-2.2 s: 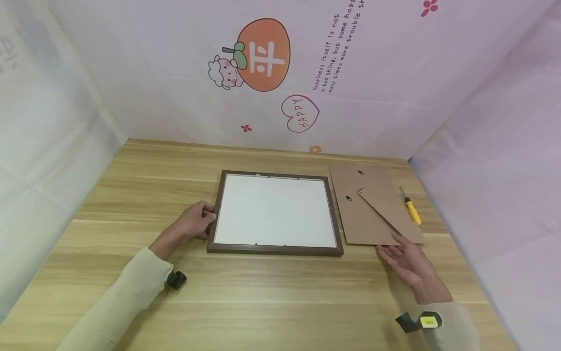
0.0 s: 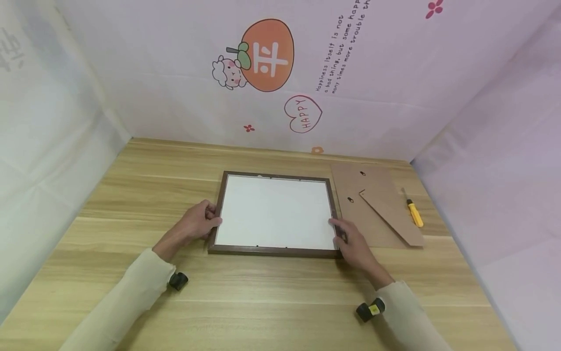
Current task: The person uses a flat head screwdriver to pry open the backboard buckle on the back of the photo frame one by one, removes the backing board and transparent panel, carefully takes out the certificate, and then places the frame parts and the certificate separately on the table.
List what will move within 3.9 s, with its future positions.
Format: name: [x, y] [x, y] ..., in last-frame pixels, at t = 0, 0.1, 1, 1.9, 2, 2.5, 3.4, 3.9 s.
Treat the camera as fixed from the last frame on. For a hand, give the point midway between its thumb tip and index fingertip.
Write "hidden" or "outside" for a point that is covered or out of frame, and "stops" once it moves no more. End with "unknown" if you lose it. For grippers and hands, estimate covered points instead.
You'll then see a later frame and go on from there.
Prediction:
brown wooden photo frame: [277, 214] [277, 215] [275, 228] stops
pink-bordered paper certificate: [276, 213] [276, 214] [275, 226] stops
left hand: [224, 216] [223, 217] [221, 230] [219, 235] stops
right hand: [338, 229] [338, 230] [340, 243] [315, 252] [310, 253] [304, 256] [308, 255] [333, 247]

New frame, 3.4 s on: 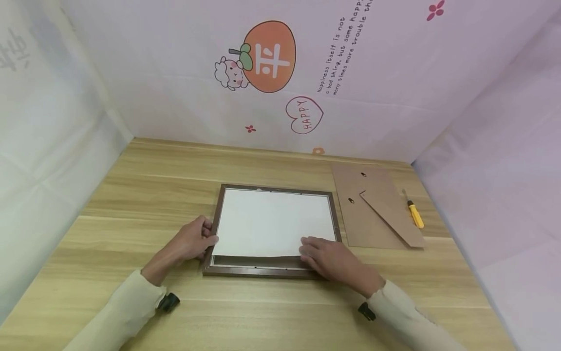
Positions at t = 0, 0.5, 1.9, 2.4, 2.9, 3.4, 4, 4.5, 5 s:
brown wooden photo frame: [275, 230] [275, 230] [275, 235] [273, 246] [272, 251] stops
pink-bordered paper certificate: [275, 224] [275, 227] [282, 181] [281, 161] [281, 160] [279, 164] [278, 166] [280, 176] [279, 178]
transparent panel: hidden hidden [275, 242] [273, 246] [271, 251] stops
left hand: [221, 235] [221, 235] [219, 242] [214, 251] [212, 253] stops
right hand: [308, 255] [334, 248] [346, 181] [342, 155] [335, 157] [329, 158] [326, 173] [328, 181] [329, 185]

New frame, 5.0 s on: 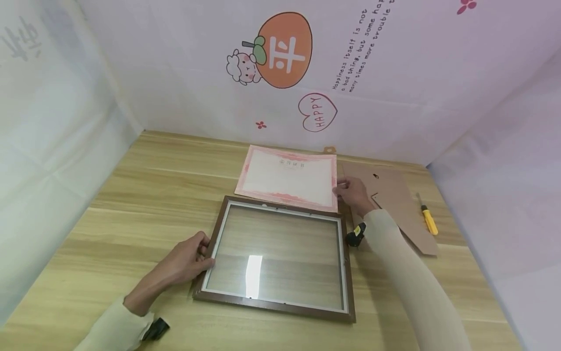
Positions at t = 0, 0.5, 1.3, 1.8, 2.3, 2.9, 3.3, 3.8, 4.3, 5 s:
transparent panel: [279, 255] [279, 255] [279, 255] [279, 255] [279, 255] [279, 255] [279, 255] [281, 254] [281, 254] [279, 244]
left hand: [217, 255] [218, 254] [217, 255] [217, 254] [219, 255] [239, 250] [272, 267] [278, 280] [277, 289] [273, 251]
right hand: [340, 186] [341, 183] [341, 185] [343, 189] [343, 205] [343, 209] stops

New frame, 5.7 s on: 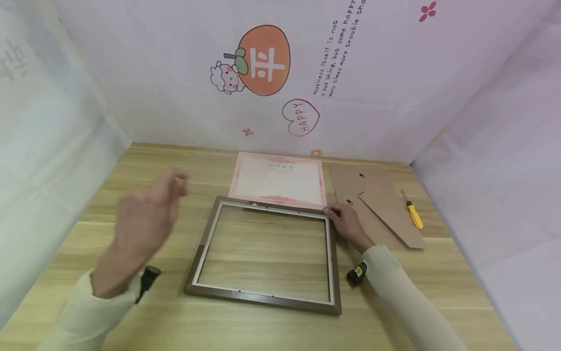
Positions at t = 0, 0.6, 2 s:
transparent panel: [202, 183] [152, 207] [156, 203]
left hand: [188, 178] [136, 195] [136, 209]

